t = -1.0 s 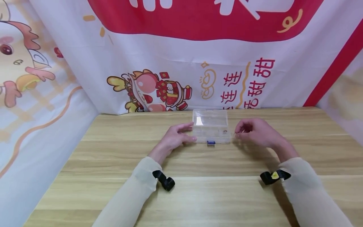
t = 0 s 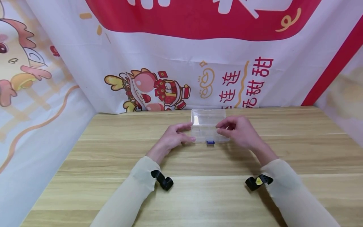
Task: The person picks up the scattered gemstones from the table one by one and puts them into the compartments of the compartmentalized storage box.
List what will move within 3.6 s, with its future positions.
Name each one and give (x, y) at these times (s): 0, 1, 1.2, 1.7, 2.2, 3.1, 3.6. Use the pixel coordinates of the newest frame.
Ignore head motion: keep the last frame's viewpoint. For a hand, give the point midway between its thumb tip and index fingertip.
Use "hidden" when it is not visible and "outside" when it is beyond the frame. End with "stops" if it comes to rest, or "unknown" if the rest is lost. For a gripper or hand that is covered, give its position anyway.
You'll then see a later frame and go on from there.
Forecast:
small clear gemstone: (217, 129) (209, 130) (209, 131) (208, 133) stops
right hand: (214, 129) (207, 131) (206, 132) stops

